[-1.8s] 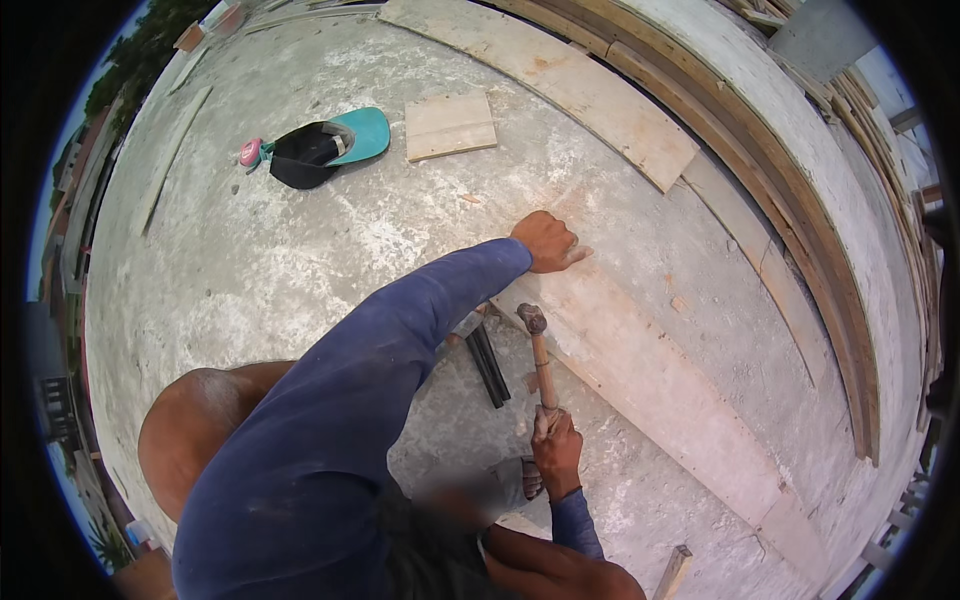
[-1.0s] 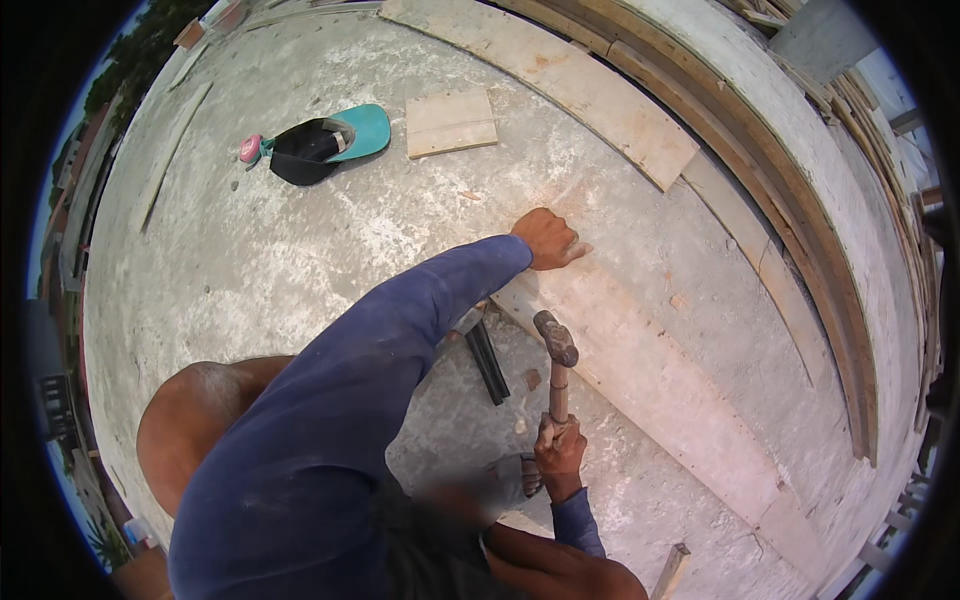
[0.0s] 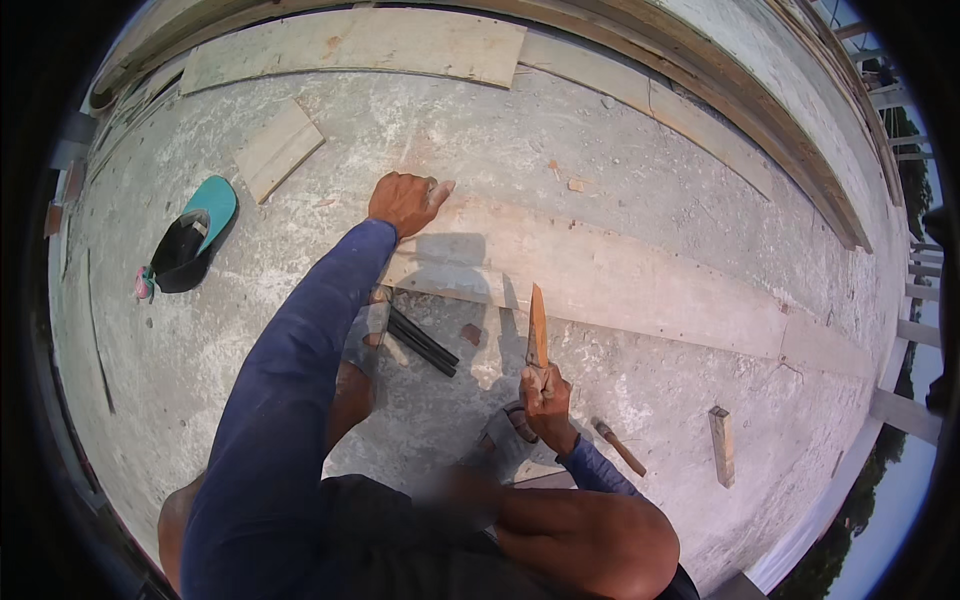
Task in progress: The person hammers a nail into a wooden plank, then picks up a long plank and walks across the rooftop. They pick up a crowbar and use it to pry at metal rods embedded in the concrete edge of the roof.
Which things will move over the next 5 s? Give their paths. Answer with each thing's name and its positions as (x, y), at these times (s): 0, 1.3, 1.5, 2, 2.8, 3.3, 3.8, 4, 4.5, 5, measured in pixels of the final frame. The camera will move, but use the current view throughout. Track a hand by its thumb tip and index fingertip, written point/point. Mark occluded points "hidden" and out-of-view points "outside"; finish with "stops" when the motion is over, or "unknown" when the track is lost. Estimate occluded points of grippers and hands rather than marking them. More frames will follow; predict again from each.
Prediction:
wooden-handled hammer: (619, 447) (625, 494) (609, 413) (443, 314) (441, 317) (457, 287) (471, 309) (497, 287) (676, 361) (610, 464)
long plywood plank with battens: (667, 297) (647, 293) (647, 292) (634, 292) (641, 290) (643, 287) (662, 288) (687, 294) (728, 310) (729, 307)
thin pointed wooden stick: (537, 342) (734, 389) stops
left hand: (451, 188)/(427, 195) (453, 185)/(420, 204) (454, 186)/(422, 205) (457, 186)/(428, 205) (460, 191)/(432, 205) (460, 184)/(430, 201) (462, 184)/(434, 201) (465, 192)/(431, 206) (551, 239)/(528, 209) (589, 243)/(553, 221)
right hand: (521, 375)/(528, 372) (614, 496)/(608, 503) (604, 422)/(601, 426) (453, 326)/(468, 326) (448, 330)/(467, 323) (462, 303)/(482, 307) (455, 317)/(475, 310) (496, 304)/(505, 321) (648, 354)/(646, 376) (594, 467)/(593, 489)

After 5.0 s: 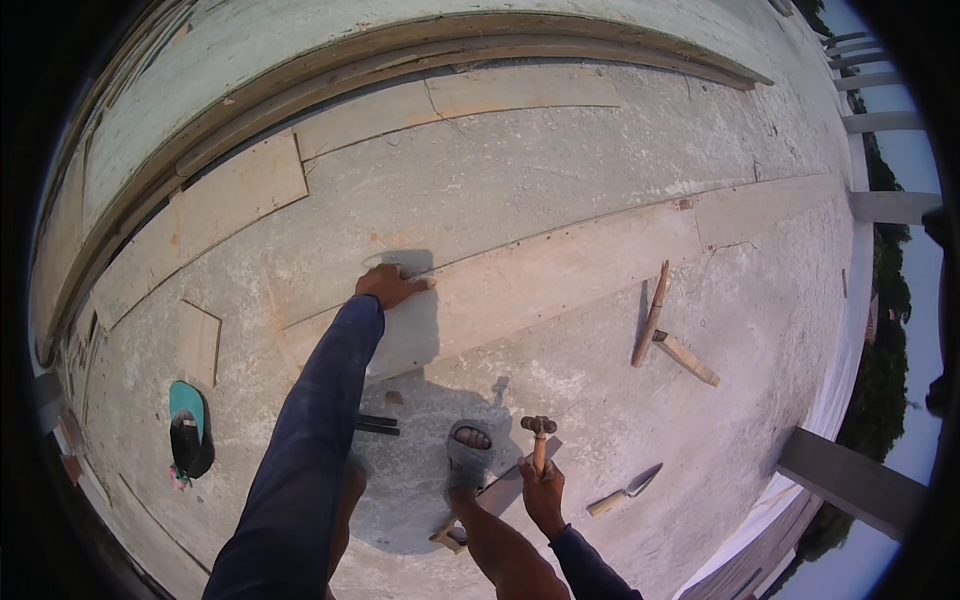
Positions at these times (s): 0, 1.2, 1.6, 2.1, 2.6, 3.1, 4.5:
wooden-handled hammer: (540, 451) (570, 587) (580, 591) (635, 582) hidden (910, 131) outside
long plywood plank with battens: (600, 258) (690, 288) (644, 299) (680, 288) (862, 130) (817, 2) hidden
left hand: (431, 288)/(401, 278) (433, 395)/(431, 360) (440, 399)/(439, 367) (453, 433)/(453, 401) (715, 286)/(649, 187) unknown
right hand: (523, 461)/(532, 477) (553, 592)/outside (564, 597)/outside (611, 585)/(622, 595) unknown

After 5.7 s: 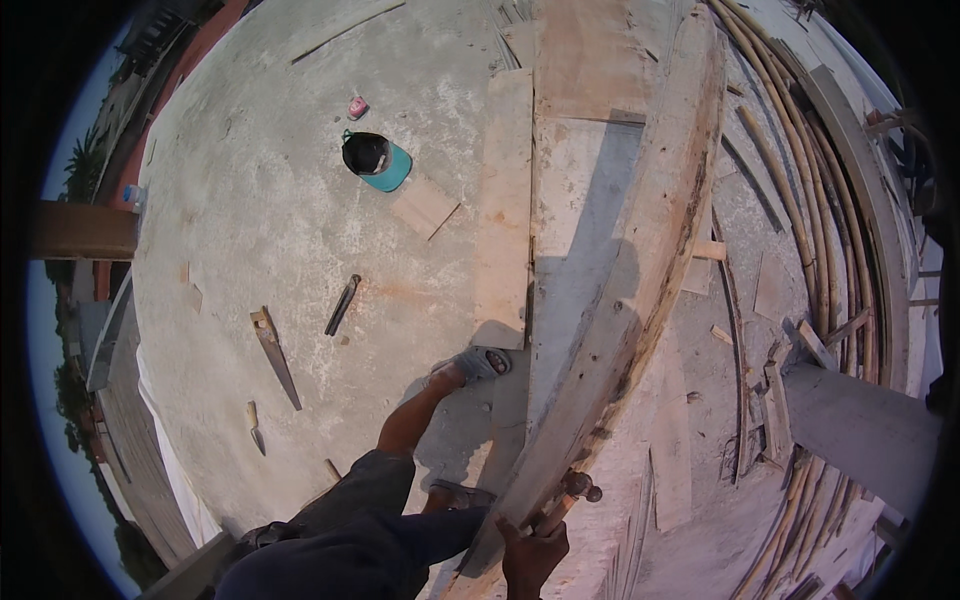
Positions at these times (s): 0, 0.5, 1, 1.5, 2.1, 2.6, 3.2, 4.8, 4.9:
wooden-handled hammer: (557, 511) outside (455, 595) outside (491, 588) (513, 569) (553, 531) (637, 465) (640, 458)
long plywood plank with battens: (622, 322) (472, 412) (458, 421) (478, 470) (513, 449) (552, 355) (546, 354) (605, 288) (605, 285)
left hand: (487, 348)/(503, 357) (528, 356)/(541, 364) (577, 393)/(585, 400) (504, 456)/(516, 466) (522, 436)/(540, 436) (546, 357)/(569, 372) (544, 410)/(559, 427) (582, 245)/(581, 266) (578, 240)/(572, 263)
right hand: (498, 518)/(538, 513) outside (435, 599)/outside outside (468, 592)/(478, 586) (505, 573)/(513, 574) (517, 553)/(530, 549) (601, 488)/(620, 489) (608, 477)/(627, 479)

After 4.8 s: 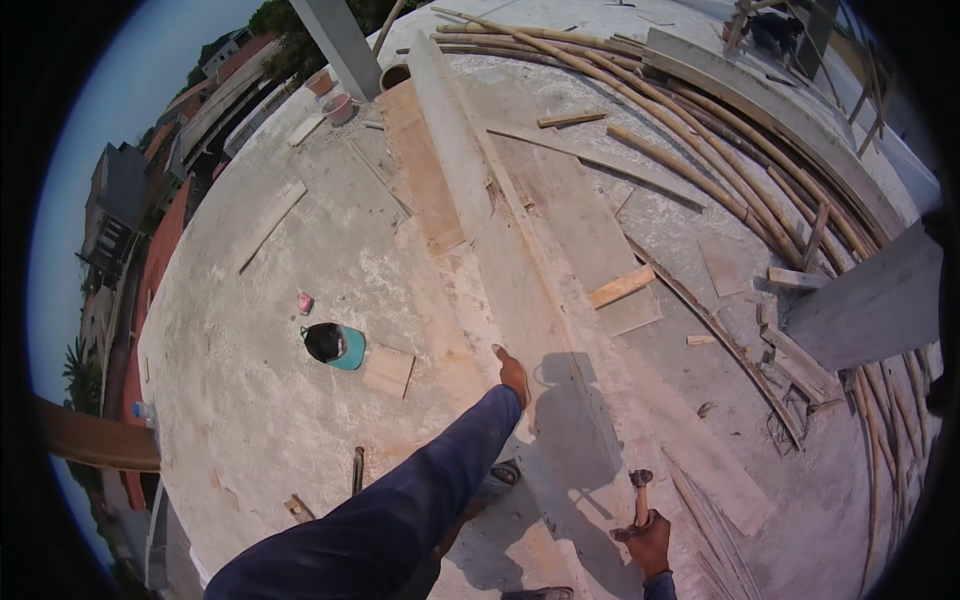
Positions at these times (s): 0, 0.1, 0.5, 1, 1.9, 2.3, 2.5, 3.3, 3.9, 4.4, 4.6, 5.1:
wooden-handled hammer: (642, 504) (641, 497) (640, 474) (653, 587) outside outside outside outside outside (258, 513) (280, 521) (368, 428)
long plywood plank with battens: (555, 367) (554, 365) (541, 377) (566, 455) (601, 571) (595, 578) (606, 571) (585, 392) stops
left hand: (499, 347)/(517, 362) (496, 345)/(509, 364) (485, 352)/(495, 375) (453, 536)/(450, 538) outside/(663, 597) outside/(657, 597) outside/(666, 598) outside (282, 467)/(293, 452) (247, 511)/(248, 516) (280, 546)/(284, 550) (225, 498)/(233, 499)
right hand: (616, 539)/(637, 533) (617, 527)/(637, 521) (621, 497)/(639, 493) (638, 587)/(630, 598) outside outside outside outside outside (256, 526)/(278, 536) (277, 533)/(294, 531) (364, 458)/(381, 464)

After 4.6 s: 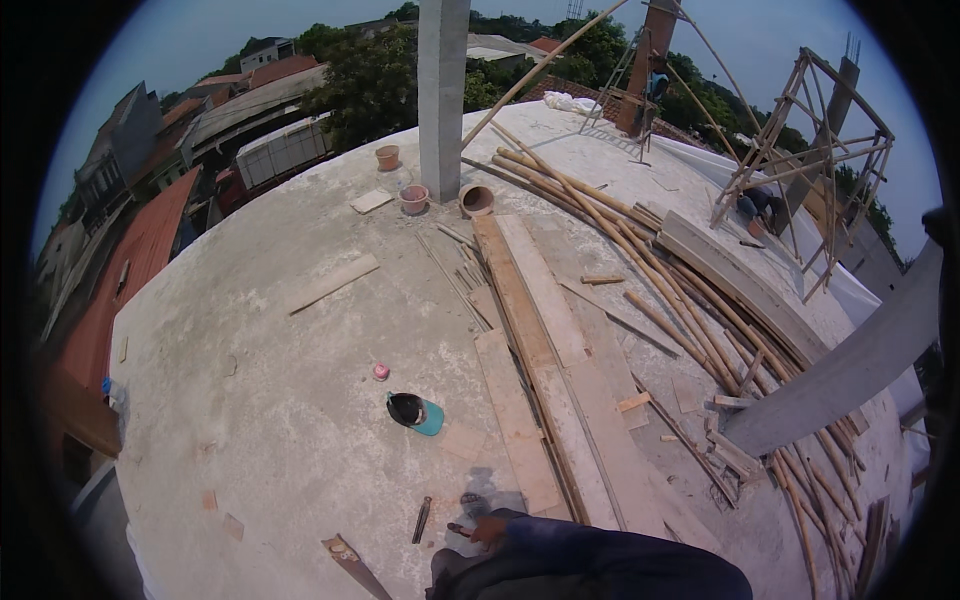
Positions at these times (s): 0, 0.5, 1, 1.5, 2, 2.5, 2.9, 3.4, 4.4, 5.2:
wooden-handled hammer: (466, 532) (567, 457) outside (597, 582) (573, 568) (583, 522) (606, 515) (545, 514) (610, 504) (603, 499)
long plywood plank with battens: (600, 412) (600, 412) (600, 412) (600, 412) (600, 412) (600, 412) (600, 412) (600, 412) (600, 412) (599, 440)
left hand: (427, 563)/(429, 567) (373, 526)/(374, 528) (444, 567)/(441, 565) (519, 495)/(513, 504) (553, 505)/(544, 518) (572, 496)/(578, 512) (595, 491)/(599, 494) (528, 488)/(531, 491) (605, 494)/(591, 494) (604, 491)/(592, 490)
right hand: (470, 540)/(475, 539) (562, 473)/(566, 477) outside (589, 584)/(587, 597) (564, 568)/(563, 579) (578, 524)/(581, 534) (605, 528)/(612, 527) (643, 472)/(649, 474) (642, 452)/(644, 454) (626, 451)/(624, 460)

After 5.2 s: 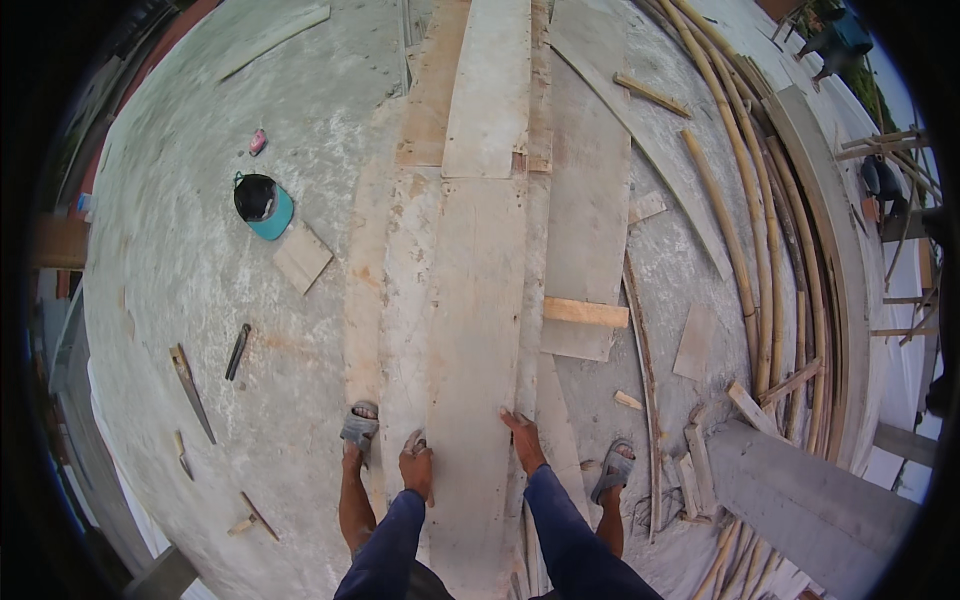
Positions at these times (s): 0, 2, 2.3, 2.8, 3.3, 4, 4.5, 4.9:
wooden-handled hammer: (420, 462) (509, 492) (474, 475) hidden hidden (657, 562) (748, 576) (681, 580)
long plywood plank with battens: (477, 352) (610, 372) (603, 367) (600, 371) (582, 370) (568, 392) (581, 425) (586, 426)
left hand: (428, 452)/(419, 432) (526, 491)/(525, 479) (487, 492)/(487, 484) (448, 520)/(432, 487) (449, 505)/(438, 479) (665, 540)/(651, 531) (751, 568)/(729, 558) (683, 561)/(664, 557)
right hand: (501, 410)/(505, 412) (591, 463)/(618, 457) (575, 477)/(600, 469) (572, 489)/(599, 472) (563, 487)/(591, 476) (568, 493)/(591, 473) (588, 495)/(604, 476) (600, 494)/(610, 477)

